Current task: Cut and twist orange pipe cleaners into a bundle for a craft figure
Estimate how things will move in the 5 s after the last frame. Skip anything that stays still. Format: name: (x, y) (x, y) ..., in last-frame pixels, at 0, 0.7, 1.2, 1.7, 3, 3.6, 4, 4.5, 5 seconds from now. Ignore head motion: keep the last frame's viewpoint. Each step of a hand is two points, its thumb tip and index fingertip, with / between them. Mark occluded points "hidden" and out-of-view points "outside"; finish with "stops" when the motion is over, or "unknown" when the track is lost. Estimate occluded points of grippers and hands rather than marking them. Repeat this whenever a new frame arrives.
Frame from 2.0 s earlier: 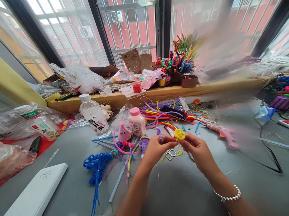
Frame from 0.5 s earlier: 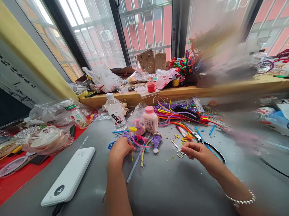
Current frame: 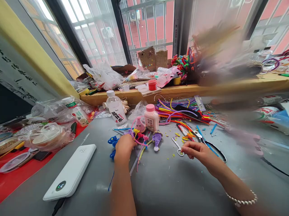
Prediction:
bunch of pipe cleaner flowers: (136, 133) (128, 121) (123, 116) (128, 117) (140, 133) (143, 132) (143, 127) (146, 125) (147, 126)
pink headband: (135, 140) (130, 125) (134, 122) (138, 123) (132, 126) (133, 122) (133, 120) (138, 119) (157, 123)
left hand: (134, 145)/(133, 147) (127, 131)/(125, 135) (121, 122)/(118, 124) (125, 124)/(124, 125) (134, 140)/(131, 142) (136, 138)/(135, 141) (137, 135)/(136, 143) (142, 129)/(137, 139) (144, 131)/(142, 142)
right hand: (182, 148)/(182, 155) (181, 147)/(181, 154) (181, 147)/(181, 155) (182, 147)/(182, 155) (180, 150)/(180, 158) (168, 147)/(168, 149) (151, 139)/(151, 140) (152, 135)/(152, 139) (164, 124)/(161, 128)

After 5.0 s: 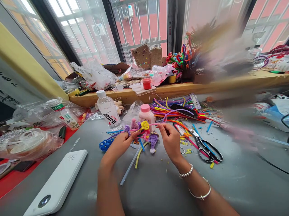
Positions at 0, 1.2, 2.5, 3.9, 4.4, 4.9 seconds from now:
bunch of pipe cleaner flowers: (142, 127) (125, 140) (162, 116) (173, 123) (171, 137) (176, 138)
pink headband: (151, 124) (145, 117) (114, 166) stops
left hand: (139, 133)/(137, 144) (126, 143)/(122, 143) (165, 127)/(169, 131) (179, 134)/(183, 132) (177, 143)/(177, 147) (169, 139)/(168, 141)
right hand: (160, 125)/(156, 129) (165, 126)/(162, 132) (159, 137)/(157, 144) (172, 139)/(168, 139) (171, 142)/(173, 150) (174, 138)/(170, 140)

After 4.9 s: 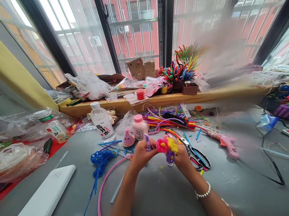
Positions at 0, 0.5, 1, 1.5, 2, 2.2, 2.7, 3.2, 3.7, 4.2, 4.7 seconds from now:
bunch of pipe cleaner flowers: (168, 148) (118, 132) (128, 128) (134, 131) (137, 133) (136, 134) (140, 140) (141, 141) (140, 140) (141, 139) (144, 140)
small pink bottle: (140, 128) (140, 128) (141, 127) (136, 123) stops
flat black object: (175, 118) (175, 118) (175, 118) (175, 118) (175, 118) (175, 118) (169, 115) (173, 118) (176, 120) stops
left hand: (161, 150)/(160, 151) (125, 134)/(123, 134) (127, 135)/(125, 141) (130, 136)/(128, 140) (128, 139)/(127, 142) (128, 140)/(126, 142) (130, 142)/(129, 143) stops
right hand: (166, 147)/(162, 150) (176, 137)/(173, 133) (142, 139)/(145, 130) (140, 132)/(141, 125) (173, 125)/(175, 121) (175, 121)/(176, 115) (175, 119)/(174, 119) (180, 115)/(179, 114) (159, 123)/(158, 121) (163, 118)/(164, 118) (161, 125)/(159, 125)

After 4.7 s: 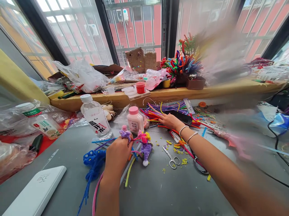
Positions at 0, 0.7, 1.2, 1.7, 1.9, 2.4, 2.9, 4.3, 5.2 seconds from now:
orange pipe cleaner: hidden hidden hidden hidden hidden hidden (167, 108) (184, 166) (190, 133)
orange pipe cleaner: hidden hidden hidden hidden hidden hidden (168, 110) (171, 156) (191, 135)
left hand: (130, 141)/(128, 142) (130, 141)/(127, 143) (129, 142)/(128, 143) (127, 142)/(127, 143) (128, 141)/(127, 143) (128, 141)/(128, 142) (128, 141)/(128, 142) (161, 158)/(172, 133) (171, 144)/(170, 145)
right hand: (162, 121)/(160, 122) (166, 111)/(166, 110) (156, 120)/(155, 121) (153, 120)/(153, 117) (154, 119)/(155, 118) (154, 120)/(155, 119) (162, 93)/(163, 97) (198, 97)/(195, 102) (193, 127)/(191, 128)

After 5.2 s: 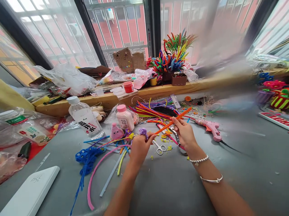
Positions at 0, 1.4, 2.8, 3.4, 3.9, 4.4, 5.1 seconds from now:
orange pipe cleaner: (171, 124) (157, 120) (158, 116) (170, 131) (155, 135) stops
orange pipe cleaner: (171, 125) (157, 121) (162, 124) (158, 123) stops
left hand: (155, 135)/(156, 137) (123, 127)/(122, 126) (122, 125)/(120, 128) (139, 130)/(138, 133) (143, 133)/(142, 127) (145, 133)/(144, 128) (144, 133)/(144, 131)
right hand: (173, 118)/(172, 120) (183, 115)/(183, 118) (168, 127)/(166, 120) (183, 116)/(179, 116) (162, 131)/(162, 133) (162, 132)/(161, 134) (161, 133)/(158, 134)

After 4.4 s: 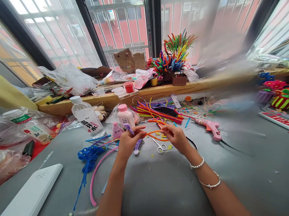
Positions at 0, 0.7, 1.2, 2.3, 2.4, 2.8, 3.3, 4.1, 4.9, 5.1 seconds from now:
orange pipe cleaner: (155, 136) (153, 135) (151, 132) (151, 132) (150, 132) (149, 132) (149, 133) (149, 132) (152, 131) (153, 131)
left hand: (146, 132)/(145, 127) (145, 132)/(145, 130) (136, 127)/(135, 126) (137, 129)/(136, 125) (137, 128)/(137, 126) (135, 127)/(134, 127) (133, 127)/(133, 127) (136, 130)/(136, 131) (141, 133)/(141, 133) (142, 134)/(142, 135)
right hand: (162, 131)/(162, 133) (161, 132)/(159, 133) (164, 129)/(161, 128) (166, 130)/(160, 129) (166, 130)/(160, 129) (161, 139)/(159, 128) (160, 138)/(159, 132) (164, 132)/(161, 132) (167, 128)/(164, 129) (167, 126)/(166, 127)

